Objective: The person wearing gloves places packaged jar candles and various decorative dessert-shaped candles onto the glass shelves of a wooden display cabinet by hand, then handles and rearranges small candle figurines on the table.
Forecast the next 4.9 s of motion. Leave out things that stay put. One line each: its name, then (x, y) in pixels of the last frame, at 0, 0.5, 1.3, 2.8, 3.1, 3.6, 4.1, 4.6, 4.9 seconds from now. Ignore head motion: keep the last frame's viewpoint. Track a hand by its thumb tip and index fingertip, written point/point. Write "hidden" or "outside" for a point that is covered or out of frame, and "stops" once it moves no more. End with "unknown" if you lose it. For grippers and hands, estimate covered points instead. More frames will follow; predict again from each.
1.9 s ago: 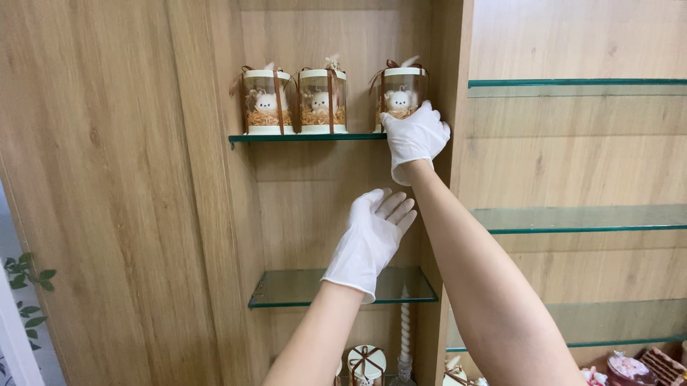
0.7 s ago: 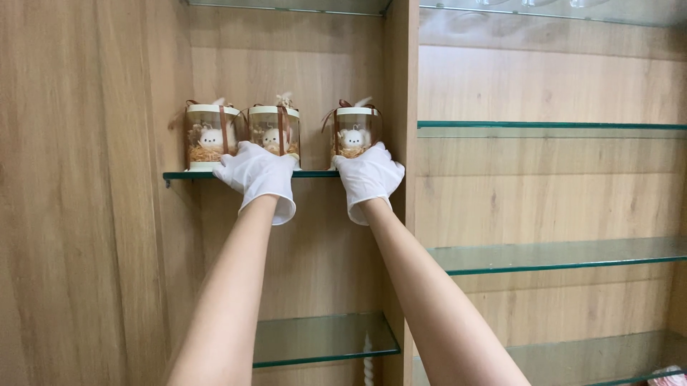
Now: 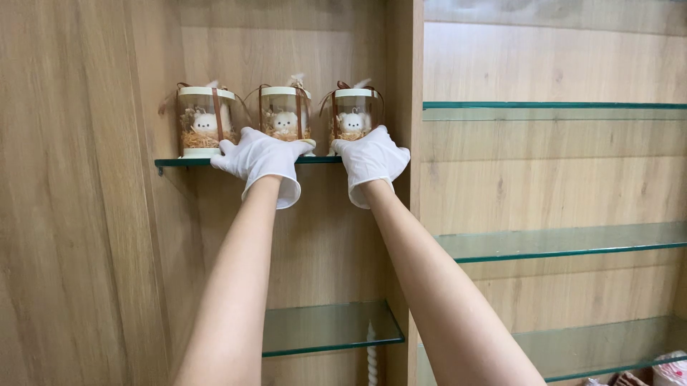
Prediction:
clear bear candle jar with brown ribbon: (352, 120) (354, 120) (352, 121) (374, 76) hidden hidden hidden hidden hidden
clear bear candle jar with brown ribbon: (284, 119) (287, 119) (285, 119) (302, 76) hidden hidden hidden hidden hidden
left hand: (314, 149)/(250, 142) (317, 148)/(251, 141) (307, 153)/(251, 145) outside outside outside outside outside outside
right hand: (330, 146)/(369, 141) (334, 145)/(371, 142) (334, 146)/(369, 141) outside outside outside outside outside outside

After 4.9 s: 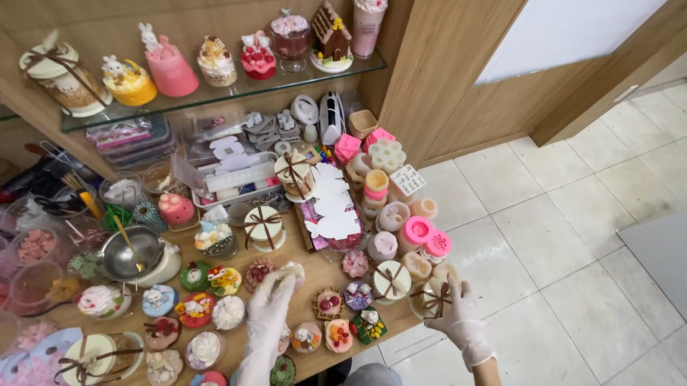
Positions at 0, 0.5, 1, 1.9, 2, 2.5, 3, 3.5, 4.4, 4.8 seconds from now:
clear candle jar with straw filling and brown ribbon: (433, 298) (417, 277) (395, 246) (281, 183) (283, 178) (301, 170) (292, 173) (308, 204) (225, 224) (64, 221)
left hand: (291, 280)/(295, 269) (298, 289)/(299, 283) (324, 310)/(279, 244) (268, 232)/(264, 174) (267, 227)/(271, 168) (275, 214)/(285, 168) (286, 220)/(289, 173) (315, 248)/(302, 193) (235, 265)/(210, 215) (17, 286)/(42, 214)
right hand: (428, 326)/(452, 276) (416, 283)/(449, 244) (385, 258)/(430, 198) (306, 255)/(333, 142) (312, 253)/(335, 145) (300, 234)/(336, 149) (285, 237)/(336, 152) (382, 246)/(397, 198) (370, 269)/(362, 238) (97, 280)/(104, 160)

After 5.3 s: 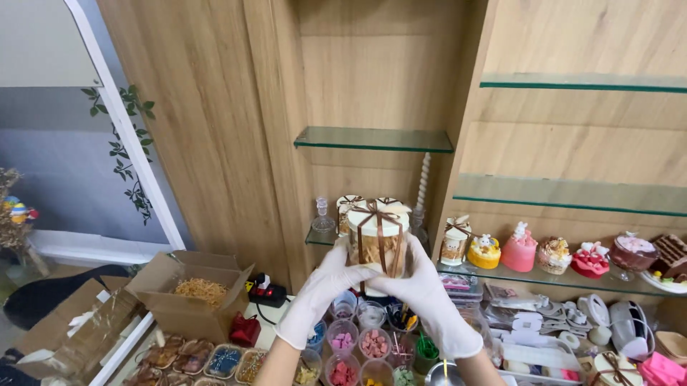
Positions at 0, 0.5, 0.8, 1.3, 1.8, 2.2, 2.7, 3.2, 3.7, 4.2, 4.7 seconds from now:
clear candle jar with straw filling and brown ribbon: (377, 243) (322, 113) (326, 111) (321, 113) (318, 111) (319, 108) (315, 109) (314, 111) (317, 108) (315, 109) (310, 107)
left hand: (376, 270)/(362, 232) (303, 215)/(300, 195) (305, 228)/(304, 206) (305, 215)/(306, 200) (315, 219)/(318, 207) (316, 223)/(318, 209) (320, 227)/(322, 212) (316, 208)/(316, 192) (306, 167)/(294, 130) (303, 161)/(302, 134) (373, 253)/(371, 237)
right hand: (372, 282)/(390, 232) (314, 134)/(345, 100) (316, 128)/(350, 102) (315, 124)/(332, 105) (308, 122)/(341, 99) (315, 121)/(330, 105) (309, 125)/(324, 107) (309, 127)/(323, 110) (311, 127)/(327, 109) (306, 127)/(326, 104) (400, 285)/(401, 276)

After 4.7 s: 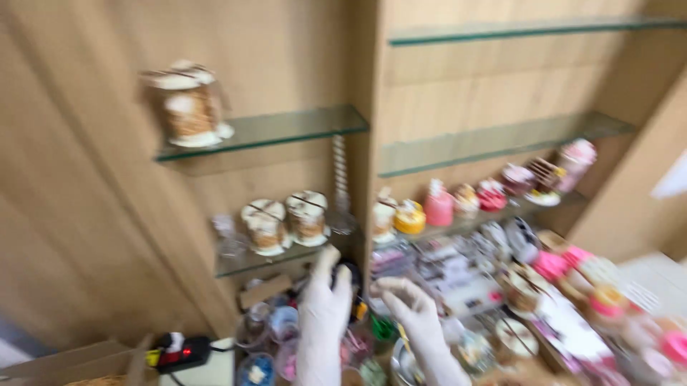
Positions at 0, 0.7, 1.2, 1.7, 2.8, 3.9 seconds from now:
clear bear candle jar with brown ribbon: hidden outside outside outside outside (460, 287)
left hand: (343, 273)/(332, 254) (582, 385)/(580, 373) outside outside outside/(648, 382) (392, 283)/(420, 274)
right hand: (383, 296)/(378, 283) outside/(643, 382) outside outside outside (472, 311)/(474, 231)

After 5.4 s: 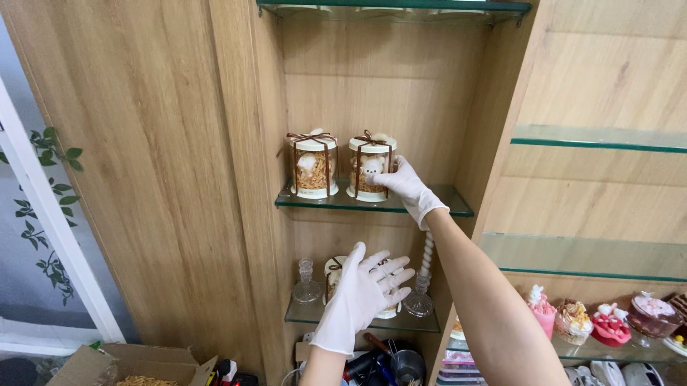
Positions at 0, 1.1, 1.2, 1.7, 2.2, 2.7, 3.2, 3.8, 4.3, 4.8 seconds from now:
left hand: (359, 244)/(388, 253) (347, 244)/(374, 246) (346, 245)/(373, 247) (317, 260)/(346, 255) (328, 319)/(352, 299) (423, 377)/(431, 351) outside outside outside outside
right hand: (370, 179)/(380, 162) (369, 184)/(380, 167) (370, 185)/(380, 165) (433, 196)/(445, 177) (644, 343)/(633, 314) outside outside outside outside outside

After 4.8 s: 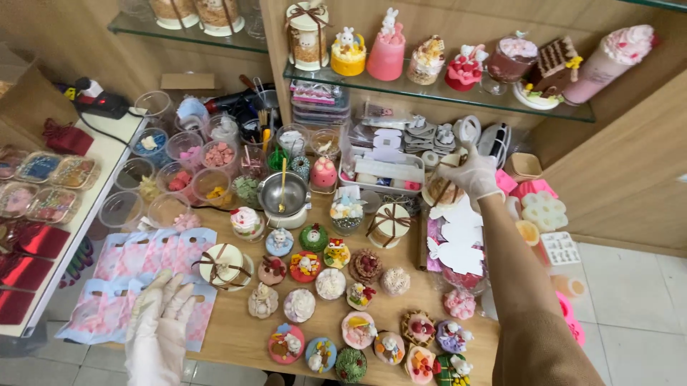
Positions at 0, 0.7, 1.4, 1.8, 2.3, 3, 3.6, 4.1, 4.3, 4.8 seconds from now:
clear candle jar with cream lid and brown bow: (445, 182) (482, 150) (459, 223) (461, 229) (458, 235) (458, 235) (458, 235) (458, 235) (458, 235) hidden
clear bear candle jar with brown ribbon: (389, 224) (389, 224) (389, 224) (389, 224) (381, 221) (432, 152) (440, 111) (324, 79) (268, 32) outside
left hand: (153, 296)/(166, 276) (258, 247)/(268, 233) (287, 253)/(294, 241) (291, 256)/(296, 245) (288, 262)/(295, 251) (318, 249)/(328, 237) (314, 228)/(324, 216) (286, 119)/(317, 109) (244, 78)/(264, 62) outside
right hand: (440, 173)/(466, 144) (483, 107)/(511, 115) (452, 224)/(465, 195) (447, 232)/(470, 195) (390, 238)/(369, 201) (468, 172)/(421, 116) (484, 128)/(423, 51) (348, 84)/(281, 37) (287, 27)/outside outside

